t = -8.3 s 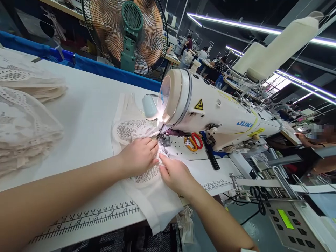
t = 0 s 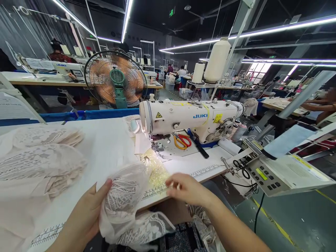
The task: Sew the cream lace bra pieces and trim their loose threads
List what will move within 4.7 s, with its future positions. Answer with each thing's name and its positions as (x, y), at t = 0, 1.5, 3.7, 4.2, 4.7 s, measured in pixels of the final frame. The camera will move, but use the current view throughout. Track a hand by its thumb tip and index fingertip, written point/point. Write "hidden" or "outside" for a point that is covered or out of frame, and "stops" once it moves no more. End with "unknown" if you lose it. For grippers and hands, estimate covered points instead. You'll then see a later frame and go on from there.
cream lace bra piece: (128, 206) (159, 204) (158, 191) (160, 189) (159, 188)
left hand: (119, 175)/(119, 171) (157, 183)/(152, 186) (151, 158)/(153, 154) stops
right hand: (162, 182)/(162, 179) (163, 174)/(167, 180) (163, 202)/(152, 202) (167, 196)/(157, 187) (166, 195)/(155, 188)

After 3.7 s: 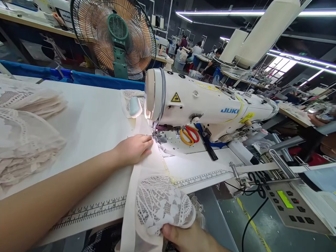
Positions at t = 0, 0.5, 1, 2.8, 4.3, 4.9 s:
cream lace bra piece: (155, 200) (158, 198) (157, 196) (135, 171) (124, 176) (124, 166)
left hand: (150, 150)/(152, 145) (150, 150)/(152, 145) (147, 148)/(152, 141) (155, 151)/(154, 146) (151, 165)/(159, 161) (148, 147)/(154, 148)
right hand: (164, 233)/(146, 217) (171, 224)/(155, 200) (169, 222)/(152, 203) (139, 166)/(119, 172) (167, 164)/(160, 160) (156, 158)/(156, 144)

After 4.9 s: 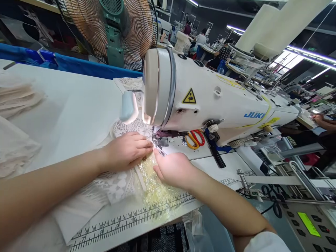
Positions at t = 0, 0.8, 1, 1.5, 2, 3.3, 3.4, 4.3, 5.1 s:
cream lace bra piece: (116, 178) (115, 172) (116, 167) (132, 173) (133, 170) (135, 167) (135, 163) (137, 149) (138, 140)
left hand: (147, 155)/(154, 154) (132, 153)/(138, 154) (131, 153)/(129, 157) (134, 152)/(141, 142) (125, 156)/(154, 151) (142, 147)/(148, 145) (144, 143)/(148, 143) (135, 160)/(131, 130) (144, 171)/(145, 158)
right hand: (156, 168)/(156, 149) (159, 174)/(157, 160) (157, 178)/(155, 169) (148, 181)/(153, 189) (157, 179)/(152, 166) (161, 165)/(154, 157) (160, 164)/(155, 155) (170, 172)/(155, 157) (167, 178)/(156, 150)

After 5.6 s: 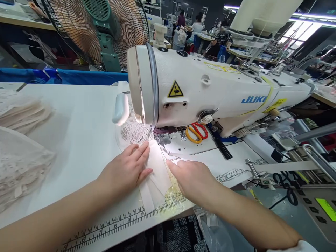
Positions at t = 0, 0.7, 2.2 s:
cream lace bra piece: (138, 139) (137, 131) (132, 120)
left hand: (152, 168)/(150, 149) (152, 156)/(149, 139) (144, 150)/(155, 149)
right hand: (181, 176)/(166, 163) (183, 173)/(167, 165) (171, 170)/(158, 147)

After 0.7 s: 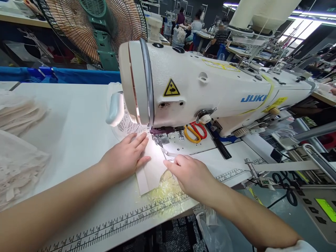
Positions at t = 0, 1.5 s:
cream lace bra piece: (134, 132) (129, 120)
left hand: (150, 157)/(147, 139) (141, 151)/(153, 149)
right hand: (181, 174)/(166, 165) (169, 170)/(156, 147)

